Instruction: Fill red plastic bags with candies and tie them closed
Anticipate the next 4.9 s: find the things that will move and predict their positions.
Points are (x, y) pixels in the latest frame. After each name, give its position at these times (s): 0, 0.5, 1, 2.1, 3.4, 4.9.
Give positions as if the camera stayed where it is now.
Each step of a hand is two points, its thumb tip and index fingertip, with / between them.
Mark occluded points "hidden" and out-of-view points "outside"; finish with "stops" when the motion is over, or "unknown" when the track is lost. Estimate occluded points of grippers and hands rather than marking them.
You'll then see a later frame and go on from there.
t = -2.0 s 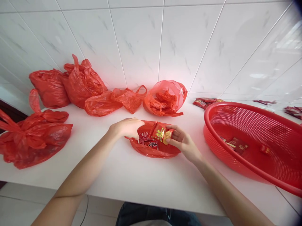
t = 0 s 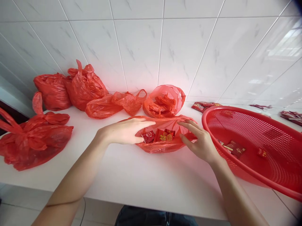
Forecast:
red plastic bag: (162, 136) (159, 135) (161, 136) (157, 130) (145, 126) (148, 136)
red and gold snack packet: (165, 136) (163, 135) (165, 136) (161, 132) hidden hidden
left hand: (141, 138)/(155, 124) (135, 128)/(140, 125) (135, 131)/(141, 123) (144, 106)/(150, 104) (133, 104)/(139, 86) (146, 105)/(146, 103)
right hand: (183, 134)/(177, 122) (184, 130)/(182, 125) (191, 135)/(184, 128) (181, 105)/(177, 103) (164, 95)/(156, 104) (151, 101)/(152, 119)

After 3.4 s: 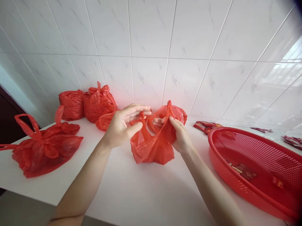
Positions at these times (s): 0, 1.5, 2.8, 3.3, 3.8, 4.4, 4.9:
red plastic bag: (153, 142) (155, 151) (159, 147) (155, 144) (154, 141) (150, 138) (167, 154)
left hand: (145, 123)/(152, 110) (155, 124)/(155, 122) (162, 135)/(163, 125) (157, 120)/(160, 126) (148, 118)/(146, 121) (142, 112)/(140, 116) (170, 140)/(167, 127)
right hand: (170, 116)/(162, 123) (159, 120)/(158, 135) (161, 123)/(161, 130) (162, 124)/(157, 123) (167, 132)/(169, 141) (165, 134)/(164, 139) (166, 122)/(164, 131)

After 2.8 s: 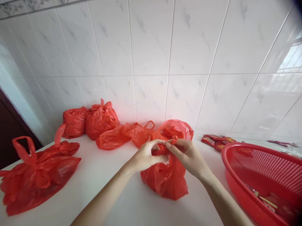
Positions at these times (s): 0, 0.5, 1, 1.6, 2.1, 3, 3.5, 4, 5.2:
red plastic bag: (165, 175) (161, 172) (159, 166) (154, 164) (177, 188) (82, 162) (80, 160) stops
red plastic bag: hidden hidden hidden hidden hidden hidden hidden (173, 139) (191, 137)
left hand: (168, 158)/(168, 144) (161, 140)/(165, 146) (151, 136)/(149, 140) (145, 130)/(143, 134) (179, 168)/(174, 149) (72, 163)/(57, 158) (77, 146)/(57, 140) (129, 134)/(128, 126) (173, 127)/(175, 128)
right hand: (167, 144)/(166, 151) (168, 146)/(162, 145) (173, 155)/(178, 166) (173, 160)/(171, 166) (173, 146)/(171, 156) (232, 136)/(225, 136) (206, 140)/(199, 140) (177, 150)/(176, 146) (233, 127)/(223, 106)

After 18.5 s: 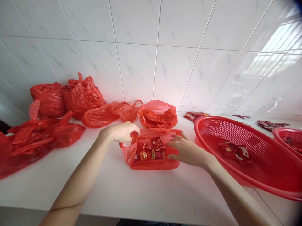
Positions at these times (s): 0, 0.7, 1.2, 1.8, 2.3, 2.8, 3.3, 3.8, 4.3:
red plastic bag: (153, 149) (156, 148) (158, 145) (158, 143) (161, 144) (161, 143) (161, 143) (157, 143) (156, 144)
handful of red wrapped candies: (152, 150) (149, 148) (153, 142) (156, 139) (157, 142) (162, 144) (162, 144) (158, 143) (159, 143)
small red and gold candy: hidden hidden hidden hidden hidden hidden hidden (150, 146) (159, 130)
left hand: (131, 141)/(140, 135) (133, 146)/(143, 141) (133, 139)/(139, 141) (131, 139)/(133, 136) (154, 130)/(160, 134) (155, 148)/(154, 150) (158, 150)/(156, 149) (145, 148)/(147, 146) (161, 135)/(162, 127)
right hand: (170, 155)/(169, 154) (147, 159)/(142, 152) (153, 149)/(150, 146) (153, 146)/(152, 150) (162, 137)/(158, 137) (173, 145)/(166, 143) (170, 146)/(168, 146) (168, 142)/(165, 138) (163, 139)/(162, 130)

